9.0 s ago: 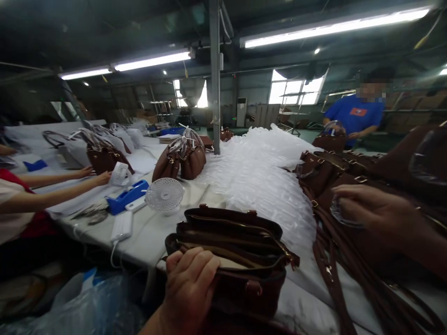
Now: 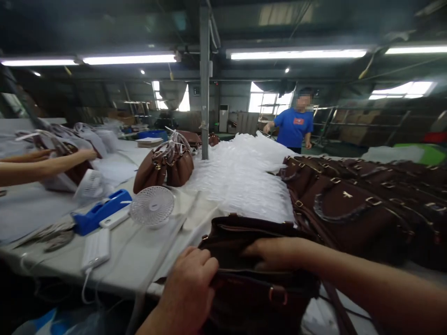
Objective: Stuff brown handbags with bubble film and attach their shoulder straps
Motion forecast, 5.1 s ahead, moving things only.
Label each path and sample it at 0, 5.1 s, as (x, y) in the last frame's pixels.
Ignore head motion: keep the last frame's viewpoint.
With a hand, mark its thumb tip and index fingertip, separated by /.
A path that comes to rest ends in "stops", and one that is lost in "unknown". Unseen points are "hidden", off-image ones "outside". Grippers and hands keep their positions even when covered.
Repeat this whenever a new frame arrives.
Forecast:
right hand: (256, 272)/(245, 265) (238, 177)/(236, 180)

